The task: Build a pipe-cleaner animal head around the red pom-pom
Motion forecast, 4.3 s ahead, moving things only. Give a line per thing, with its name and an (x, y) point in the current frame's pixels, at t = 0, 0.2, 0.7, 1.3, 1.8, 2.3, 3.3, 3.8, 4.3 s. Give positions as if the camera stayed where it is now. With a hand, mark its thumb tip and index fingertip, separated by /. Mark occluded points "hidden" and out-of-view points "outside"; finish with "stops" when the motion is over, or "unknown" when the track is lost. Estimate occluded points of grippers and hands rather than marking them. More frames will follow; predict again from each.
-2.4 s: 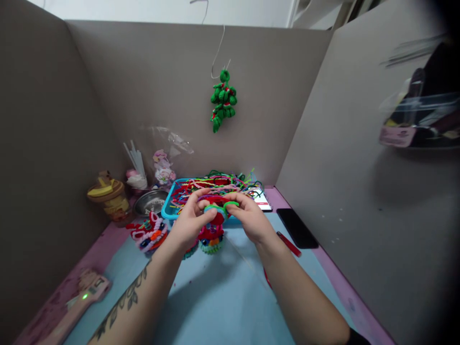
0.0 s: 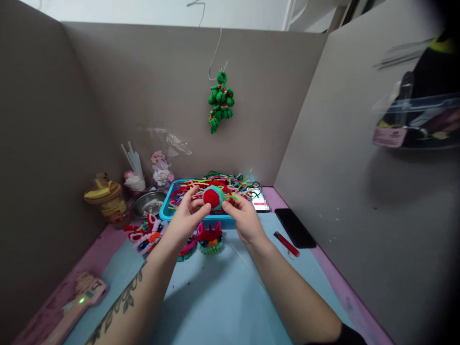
red, blue and green pipe-cleaner head: (214, 197) (215, 196) (213, 197) (209, 202) (212, 204) (214, 205) (216, 207) (216, 210) (219, 216)
left hand: (213, 202)/(200, 186) (211, 202)/(199, 185) (205, 199)/(193, 185) (211, 206)/(204, 189) (213, 207)/(208, 193) (213, 209)/(210, 194) (211, 209)/(210, 194) (208, 210)/(211, 195) (212, 215)/(216, 201)
right hand: (221, 202)/(221, 202) (223, 200)/(223, 201) (221, 202)/(222, 203) (216, 207)/(218, 208) (222, 202)/(227, 196) (222, 204)/(227, 196) (228, 205)/(229, 193) (229, 198)/(224, 194) (230, 204)/(229, 210)

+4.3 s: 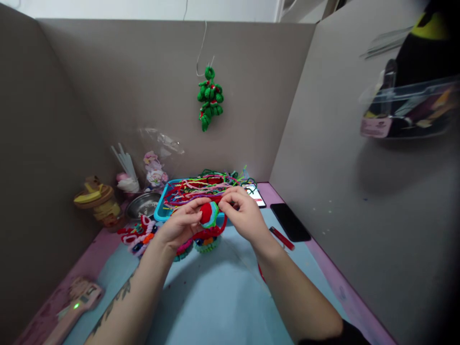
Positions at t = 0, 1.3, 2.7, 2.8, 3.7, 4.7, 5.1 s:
red, blue and green pipe-cleaner head: (211, 215) (205, 205) (207, 215) (208, 215) (209, 204) (204, 197) (205, 195)
left hand: (204, 214)/(208, 200) (209, 211)/(200, 202) (206, 212)/(204, 202) (206, 212)/(204, 202) (201, 204)/(195, 195) (205, 205)/(191, 202) (207, 205)/(194, 202)

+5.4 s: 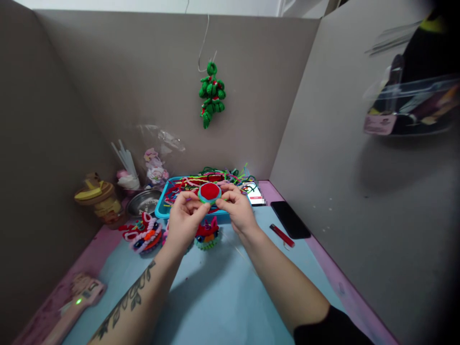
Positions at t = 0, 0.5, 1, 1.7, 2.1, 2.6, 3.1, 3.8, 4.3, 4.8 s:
left hand: (212, 204)/(198, 200) (210, 205)/(199, 198) (207, 201)/(197, 195) (207, 201)/(197, 197) (208, 201)/(196, 198) (213, 204)/(201, 201) (212, 203)/(202, 201) (207, 199)/(193, 199) (206, 199)/(193, 205) (198, 196)/(190, 205)
right hand: (215, 199)/(221, 204) (218, 196)/(218, 201) (216, 196)/(215, 204) (219, 192)/(219, 194) (222, 196)/(221, 194) (223, 194)/(220, 193) (217, 195)/(216, 192) (214, 199)/(214, 197) (213, 201)/(212, 193) (223, 196)/(222, 192)

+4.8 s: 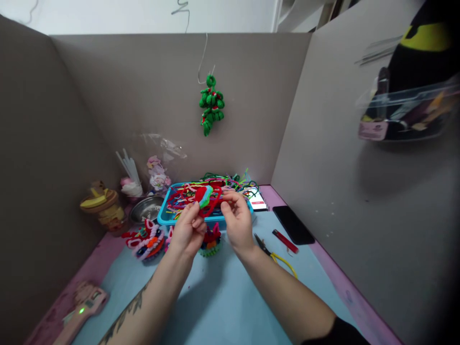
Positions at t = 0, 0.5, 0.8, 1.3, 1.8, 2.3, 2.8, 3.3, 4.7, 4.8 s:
red, blue and green pipe-cleaner head: (206, 199) (215, 204) (219, 206) (221, 208) (219, 210) (220, 206) (223, 209) (214, 203) stops
left hand: (200, 203)/(192, 211) (204, 212)/(206, 210) (209, 214)/(207, 214) (212, 216)/(210, 218) (216, 218)/(211, 221) (211, 212)/(212, 214) (213, 213)/(213, 218) (210, 208)/(211, 214) (207, 205)/(198, 194) (207, 205)/(199, 197)
right hand: (224, 202)/(223, 198) (219, 214)/(213, 207) (221, 218)/(215, 209) (217, 221)/(214, 216) (216, 223)/(212, 219) (218, 219)/(214, 213) (215, 223)/(214, 218) (218, 215)/(213, 216) (222, 199)/(217, 200) (225, 196)/(218, 194)

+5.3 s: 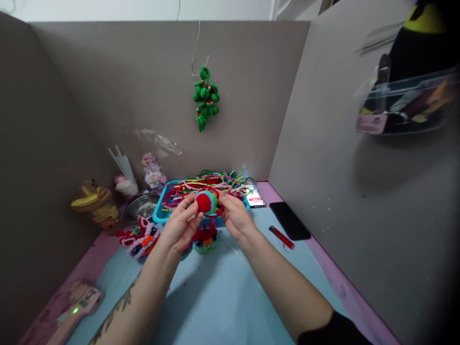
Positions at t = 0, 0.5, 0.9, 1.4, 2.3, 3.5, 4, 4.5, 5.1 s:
red, blue and green pipe-cleaner head: (207, 202) (207, 209) (206, 211) (206, 210) (203, 209) (205, 218) (207, 213) (209, 205) (205, 202)
left hand: (201, 205)/(196, 197) (200, 205)/(197, 195) (201, 205)/(199, 195) (200, 205)/(197, 195) (199, 207)/(191, 191) (193, 200)/(197, 205) (195, 203)/(196, 210) (198, 204)/(198, 203) (195, 201)/(195, 192)
right hand: (218, 191)/(214, 193) (219, 207)/(213, 211) (215, 208)/(218, 216) (213, 207)/(214, 212) (210, 204)/(209, 208) (210, 212)/(210, 216) (212, 204)/(210, 204) (216, 196)/(216, 197) (211, 202)/(213, 202)

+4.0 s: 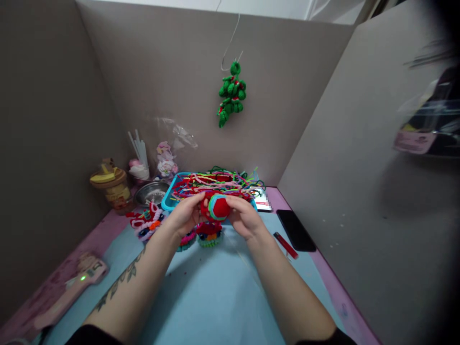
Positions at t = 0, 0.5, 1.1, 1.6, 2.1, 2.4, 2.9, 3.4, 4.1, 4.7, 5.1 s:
red, blue and green pipe-cleaner head: (218, 207) (220, 199) (217, 196) (218, 195) (207, 190) (214, 198) (223, 201) (218, 204) (222, 201) (212, 197) (136, 166)
left hand: (207, 195)/(207, 202) (209, 197)/(209, 196) (208, 193)/(207, 184) (213, 196)/(204, 182) (200, 190)/(197, 181) (204, 193)/(201, 184) (212, 198)/(208, 191) (212, 202)/(205, 188) (219, 204)/(213, 189) (209, 196)/(201, 185) (130, 169)/(117, 165)
right hand: (225, 199)/(222, 198) (229, 192)/(227, 193) (224, 197)/(224, 198) (222, 197)/(223, 197) (226, 194)/(225, 196) (224, 196)/(225, 196) (231, 193)/(225, 191) (225, 197)/(223, 195) (226, 198)/(225, 196) (221, 198)/(222, 196) (231, 184)/(233, 184)

